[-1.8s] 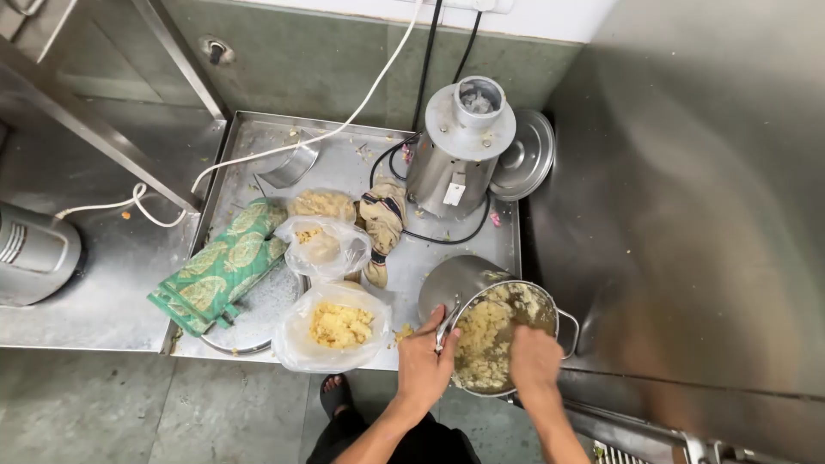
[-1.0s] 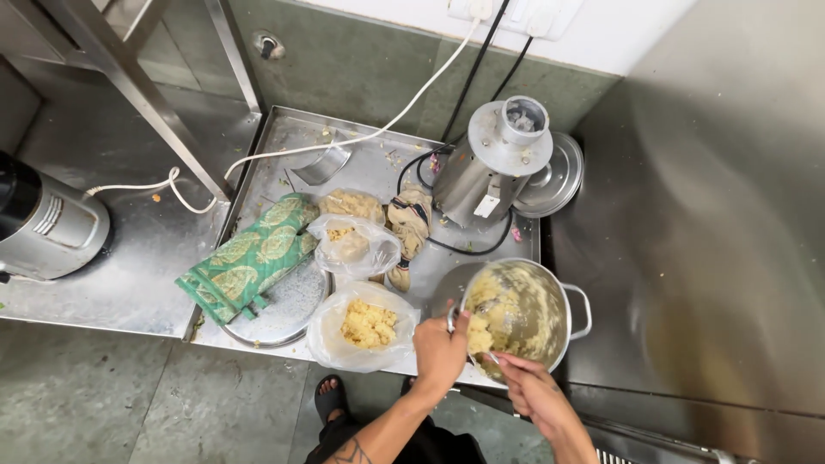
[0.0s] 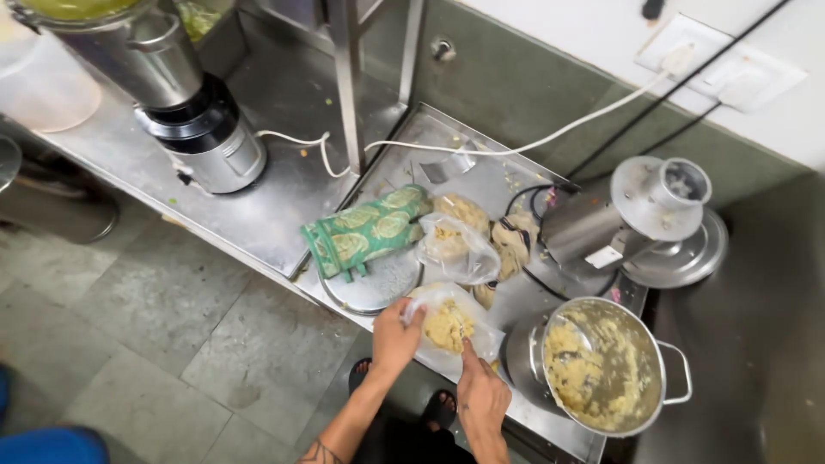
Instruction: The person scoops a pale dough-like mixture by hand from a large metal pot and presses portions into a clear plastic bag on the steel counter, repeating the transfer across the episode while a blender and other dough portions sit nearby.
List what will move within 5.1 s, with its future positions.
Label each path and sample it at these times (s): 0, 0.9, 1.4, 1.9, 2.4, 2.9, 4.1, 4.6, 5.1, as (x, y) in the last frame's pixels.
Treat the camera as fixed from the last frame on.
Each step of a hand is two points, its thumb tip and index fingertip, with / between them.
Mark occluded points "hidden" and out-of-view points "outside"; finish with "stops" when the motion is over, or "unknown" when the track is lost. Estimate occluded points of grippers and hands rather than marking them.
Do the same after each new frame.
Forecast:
steel pot with two handles: (596, 363) (609, 409) (601, 422) (596, 424) (592, 409) (597, 409) (592, 369) stops
metal spoon: (460, 338) (569, 383) (567, 383) (575, 390) (575, 374) (573, 412) (607, 396) (580, 369) (475, 335)
left hand: (419, 311)/(413, 307) (546, 378)/(533, 381) (547, 373)/(527, 379) (545, 375)/(548, 362) (546, 364)/(540, 361) (551, 369)/(546, 365) (496, 325)/(479, 309) (418, 315)/(415, 314) (422, 308)/(409, 298)
right hand: (469, 367)/(464, 344) (566, 416)/(556, 399) (563, 414)/(559, 411) (574, 433)/(565, 411) (580, 411)/(572, 393) (574, 445)/(569, 439) (618, 412)/(603, 404) (597, 393)/(579, 383) (488, 368)/(487, 350)

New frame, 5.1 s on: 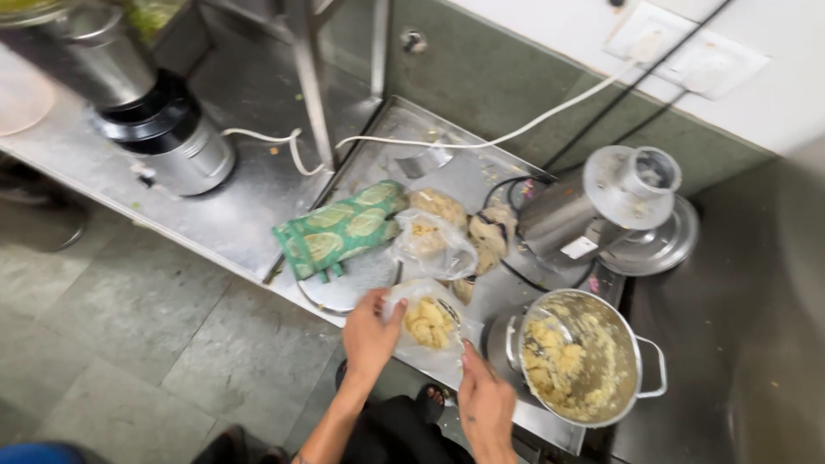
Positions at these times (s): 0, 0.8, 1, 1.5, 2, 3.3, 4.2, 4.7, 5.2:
steel pot with two handles: (574, 356) (573, 389) (572, 401) (572, 382) (577, 381) (572, 373) (581, 401) (573, 379) (568, 347)
metal spoon: (455, 326) (534, 379) (533, 383) (530, 394) (527, 404) (481, 346) (531, 418) (537, 393) (551, 375)
left hand: (400, 301)/(386, 292) (526, 361)/(516, 362) (536, 369)/(523, 371) (540, 363)/(536, 357) (544, 354)/(539, 347) (412, 311)/(399, 297) (544, 377)/(542, 370) (532, 349)/(526, 350) (453, 331)/(416, 296)
right hand: (468, 358)/(468, 340) (559, 415)/(547, 392) (562, 391)/(556, 383) (562, 430)/(561, 428) (535, 407)/(523, 406) (490, 377)/(490, 362) (540, 427)/(535, 417) (549, 409)/(534, 398) (563, 397)/(548, 381)

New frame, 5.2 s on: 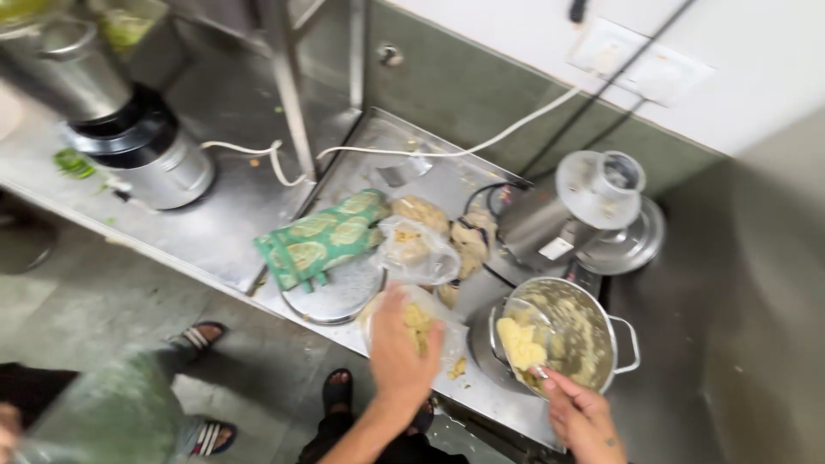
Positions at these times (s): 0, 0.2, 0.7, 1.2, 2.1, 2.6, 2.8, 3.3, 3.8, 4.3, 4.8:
steel pot with two handles: (552, 336) (552, 336) (552, 336) (561, 384) (561, 377) (550, 334) (549, 338) (549, 338) (570, 344) (571, 383) (565, 396)
metal spoon: (534, 366) (426, 343) (511, 354) (510, 371) (508, 395) (548, 371) (533, 362) (428, 344) (571, 372) (528, 360) (520, 375)
left hand: (438, 325)/(402, 292) (374, 320)/(357, 309) (430, 305)/(426, 301) (510, 365)/(493, 372) (517, 364)/(511, 358) (494, 326)/(481, 345) (430, 330)/(405, 303) (379, 325)/(373, 326) (520, 340)/(500, 337) (519, 366)/(511, 350) (525, 377)/(515, 369)
right hand: (546, 386)/(531, 373) (439, 363)/(434, 345) (520, 382)/(524, 362) (511, 396)/(511, 397) (519, 412)/(510, 402) (563, 390)/(544, 382) (545, 377)/(525, 372) (439, 361)/(437, 341) (580, 397)/(584, 391) (516, 382)/(514, 385) (551, 405)/(548, 404)

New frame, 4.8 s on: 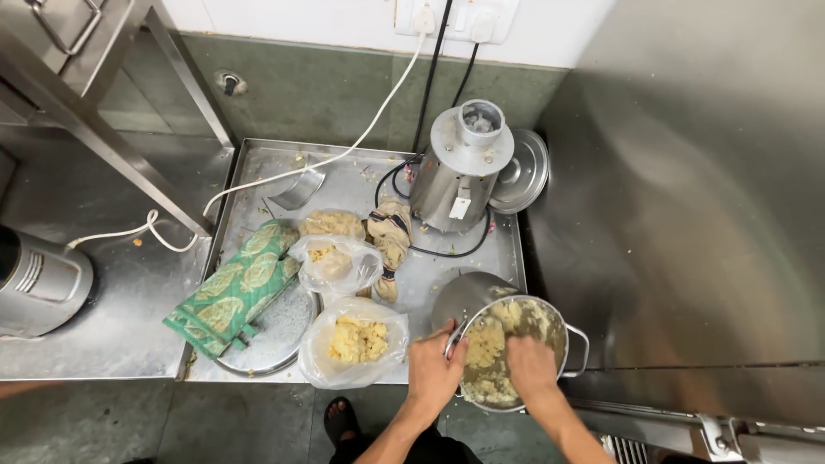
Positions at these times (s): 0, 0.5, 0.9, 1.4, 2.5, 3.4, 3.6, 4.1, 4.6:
steel pot with two handles: (507, 343) (503, 334) (499, 341) (480, 305) (485, 289) stops
metal spoon: (478, 337) (476, 353) (475, 366) (504, 346) (346, 340) (387, 327) (402, 315) (417, 308) (362, 341)
clear plastic bag of yellow paste: (355, 342) (355, 342) (355, 342) (355, 342) (339, 333) (347, 331) (370, 327) (364, 330) (358, 332)
left hand: (467, 340)/(458, 337) (463, 336)/(454, 336) (463, 334)/(453, 333) (430, 315)/(427, 338) (286, 324)/(291, 323) (314, 316)/(288, 304) (328, 304)/(325, 302) (305, 298)/(313, 302) (318, 304)/(313, 307)
right hand: (516, 351)/(515, 352) (511, 353)/(514, 359) (485, 373)/(480, 367) (521, 358)/(505, 351) (366, 349)/(355, 335) (392, 345)/(393, 345) (407, 329)/(405, 324) (419, 329)/(420, 325) (387, 349)/(385, 346)

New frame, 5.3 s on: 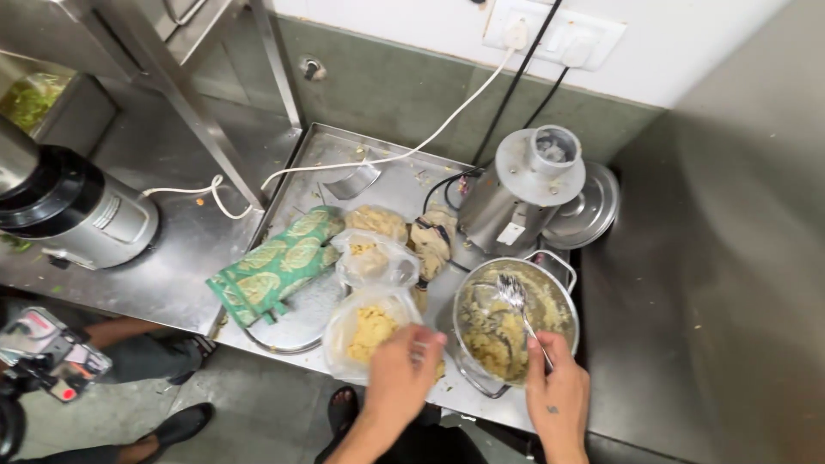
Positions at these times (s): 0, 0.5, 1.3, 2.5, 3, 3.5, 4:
steel pot with two handles: (514, 322) (549, 350) (537, 365) (535, 352) (538, 357) (547, 379) (553, 385)
metal spoon: (525, 318) (578, 321) (514, 333) (503, 361) (505, 353) (523, 341) (559, 335)
left hand: (440, 339)/(428, 336) (507, 378)/(496, 373) (491, 362)/(477, 337) (476, 336)/(480, 334) (488, 349)/(484, 332) (499, 363)/(492, 343) (511, 358)/(501, 342)
right hand: (533, 345)/(536, 340) (573, 343)/(570, 349) (525, 352)/(520, 348) (522, 372)/(514, 369) (519, 376)/(512, 375) (537, 357)/(529, 357) (563, 350)/(558, 336)

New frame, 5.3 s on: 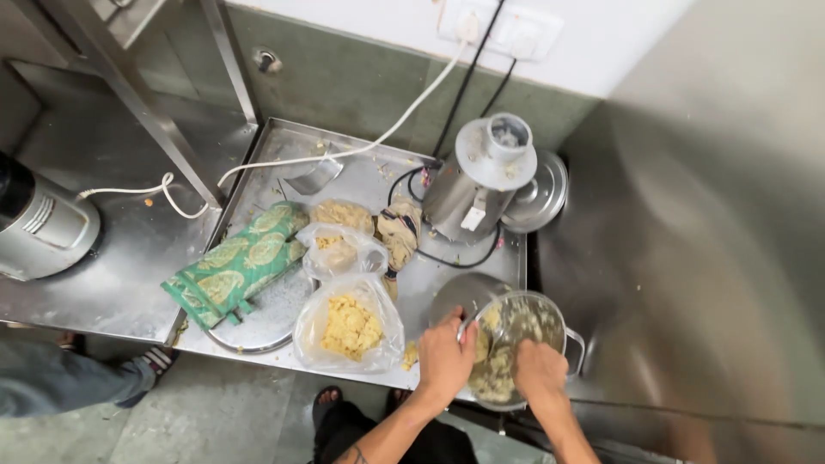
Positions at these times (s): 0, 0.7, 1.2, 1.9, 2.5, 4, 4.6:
steel pot with two handles: (508, 342) (488, 330) (489, 331) (499, 326) (506, 332) (519, 344) (494, 310)
metal spoon: (507, 343) hidden hidden (502, 346) (503, 313) (475, 366) (500, 338)
left hand: (472, 323)/(463, 321) (463, 311)/(450, 298) (462, 316)/(451, 303) (465, 317)/(456, 318) (466, 311)/(459, 308) (480, 327)/(472, 330) (434, 322)/(420, 329)
right hand: (521, 358)/(523, 357) (524, 382)/(527, 387) (520, 407)/(523, 412) (508, 356)/(507, 356) (506, 328)/(501, 325) (479, 371)/(473, 362) (514, 346)/(497, 344)

